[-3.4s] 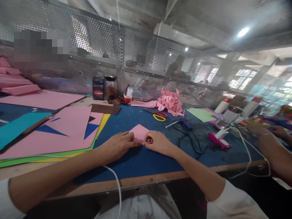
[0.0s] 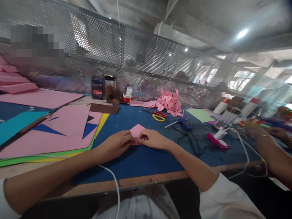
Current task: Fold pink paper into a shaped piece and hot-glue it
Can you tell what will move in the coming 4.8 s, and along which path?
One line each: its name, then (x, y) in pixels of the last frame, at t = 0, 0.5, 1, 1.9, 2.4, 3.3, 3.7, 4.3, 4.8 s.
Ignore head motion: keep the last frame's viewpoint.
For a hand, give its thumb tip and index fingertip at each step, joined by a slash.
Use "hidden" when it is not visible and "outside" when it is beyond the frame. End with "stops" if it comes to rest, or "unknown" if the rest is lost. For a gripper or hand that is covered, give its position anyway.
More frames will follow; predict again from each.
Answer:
left hand: (131, 142)/(133, 144) (131, 142)/(132, 143) (129, 143)/(129, 144) (124, 143)/(121, 144) (122, 143)/(120, 144) (120, 145)/(118, 146) (118, 145)/(117, 146) (115, 145)/(113, 145) (111, 146)/(110, 145)

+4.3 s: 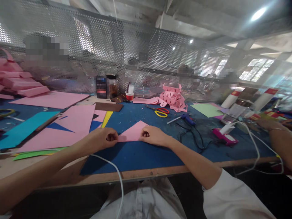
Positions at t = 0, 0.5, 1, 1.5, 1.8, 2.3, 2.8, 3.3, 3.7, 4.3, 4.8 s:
left hand: (118, 140)/(117, 141) (114, 141)/(114, 141) (111, 141)/(110, 142) (117, 139)/(115, 141) (122, 137)/(116, 141) (121, 139)/(121, 140) (127, 137)/(121, 140) (123, 139)/(120, 141) (120, 139)/(118, 141) (117, 140)/(115, 141) (113, 140)/(111, 142)

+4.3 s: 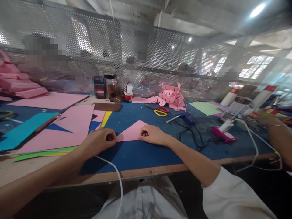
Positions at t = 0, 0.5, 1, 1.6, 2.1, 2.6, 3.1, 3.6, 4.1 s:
left hand: (117, 139)/(114, 141) (113, 140)/(111, 141) (110, 140)/(107, 141) (109, 139)/(108, 139) (124, 138)/(121, 139) (121, 139)/(119, 140) (115, 140)/(112, 141) (126, 137)/(125, 138) (130, 138)/(130, 139)

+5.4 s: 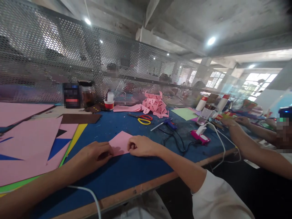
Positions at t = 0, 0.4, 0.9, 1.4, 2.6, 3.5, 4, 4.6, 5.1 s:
right hand: (132, 151)/(130, 150) (149, 146)/(144, 147) (158, 142)/(154, 144) (138, 148)/(139, 148) (139, 150)/(139, 150) (133, 150)/(134, 150) stops

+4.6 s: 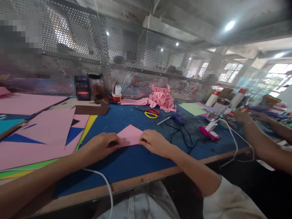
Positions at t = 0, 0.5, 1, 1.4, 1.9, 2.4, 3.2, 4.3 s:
right hand: (139, 143)/(141, 143) (141, 143)/(142, 143) (147, 142)/(148, 143) (151, 140)/(152, 141) (156, 139)/(157, 140) (157, 139)/(159, 140) (159, 140)/(159, 140) (133, 144)/(135, 143)

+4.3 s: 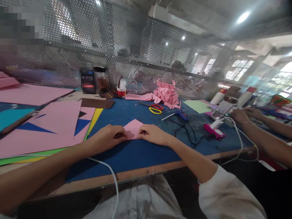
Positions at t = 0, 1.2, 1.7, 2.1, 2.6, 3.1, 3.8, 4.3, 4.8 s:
left hand: (126, 138)/(125, 139) (115, 141)/(116, 141) (111, 140)/(111, 141) (112, 139)/(107, 141) (111, 140)/(107, 140) (125, 138)/(121, 140) (126, 137)/(122, 138) (125, 137)/(125, 138) (127, 137)/(131, 140)

